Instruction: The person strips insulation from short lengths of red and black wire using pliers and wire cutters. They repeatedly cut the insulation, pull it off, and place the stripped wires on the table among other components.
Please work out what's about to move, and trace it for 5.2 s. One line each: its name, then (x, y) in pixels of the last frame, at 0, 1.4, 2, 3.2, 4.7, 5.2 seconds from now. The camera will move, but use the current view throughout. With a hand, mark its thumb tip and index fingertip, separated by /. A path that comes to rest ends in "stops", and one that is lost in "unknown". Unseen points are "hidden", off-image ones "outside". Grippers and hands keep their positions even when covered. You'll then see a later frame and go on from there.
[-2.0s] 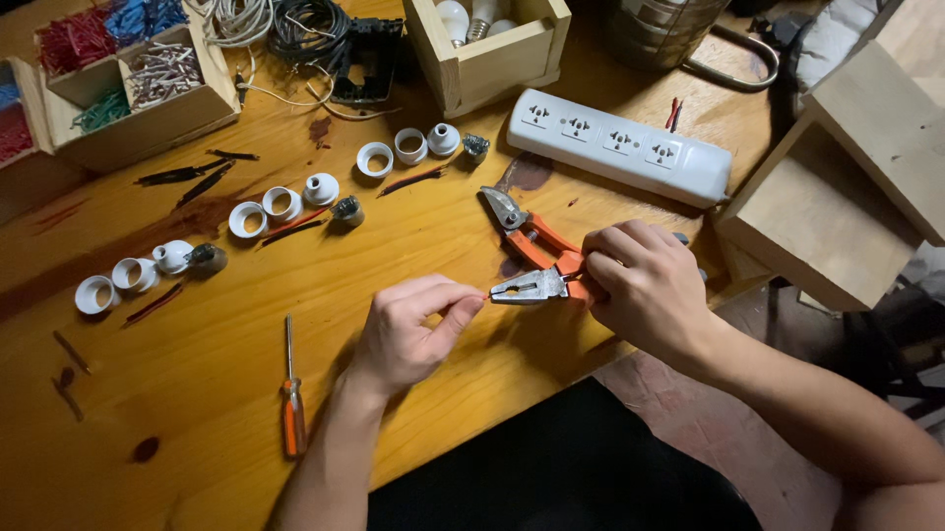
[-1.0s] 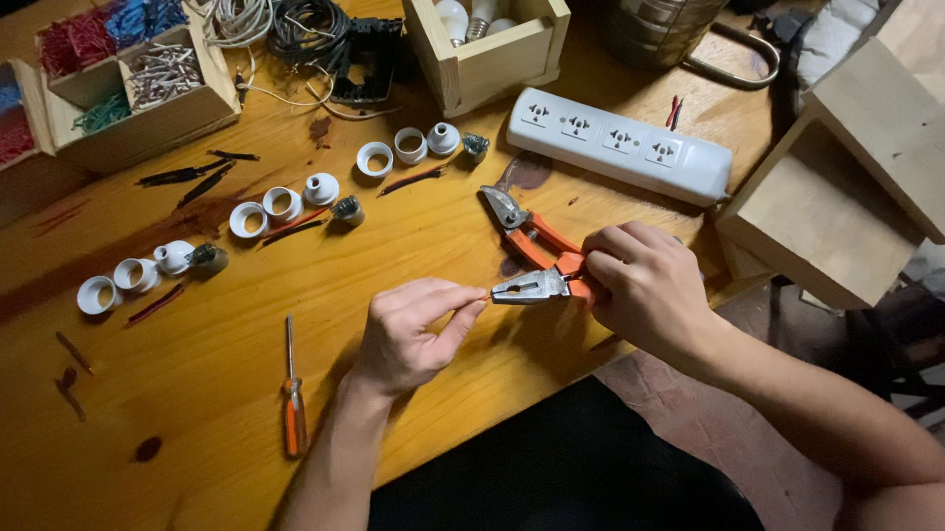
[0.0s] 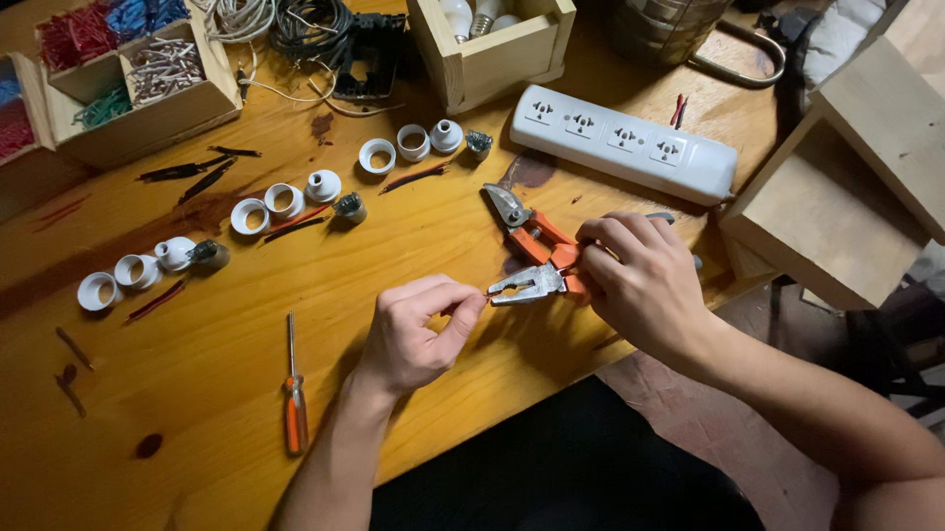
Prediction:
right hand: (589, 264)/(597, 271) (599, 271)/(598, 269) (593, 269)/(595, 265) (594, 278)/(599, 277) stops

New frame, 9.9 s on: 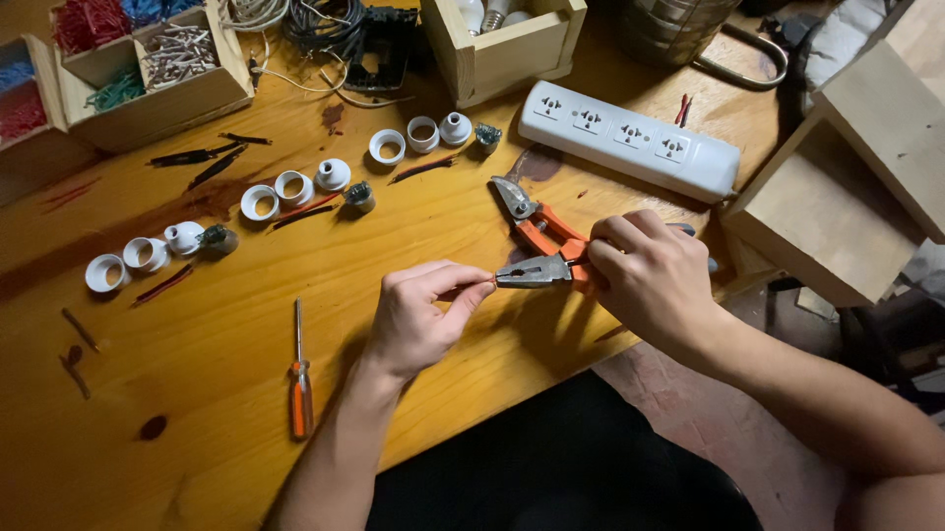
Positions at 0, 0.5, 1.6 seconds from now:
left hand: (487, 280)/(494, 282) (486, 280)/(490, 283) (477, 273)/(479, 298)

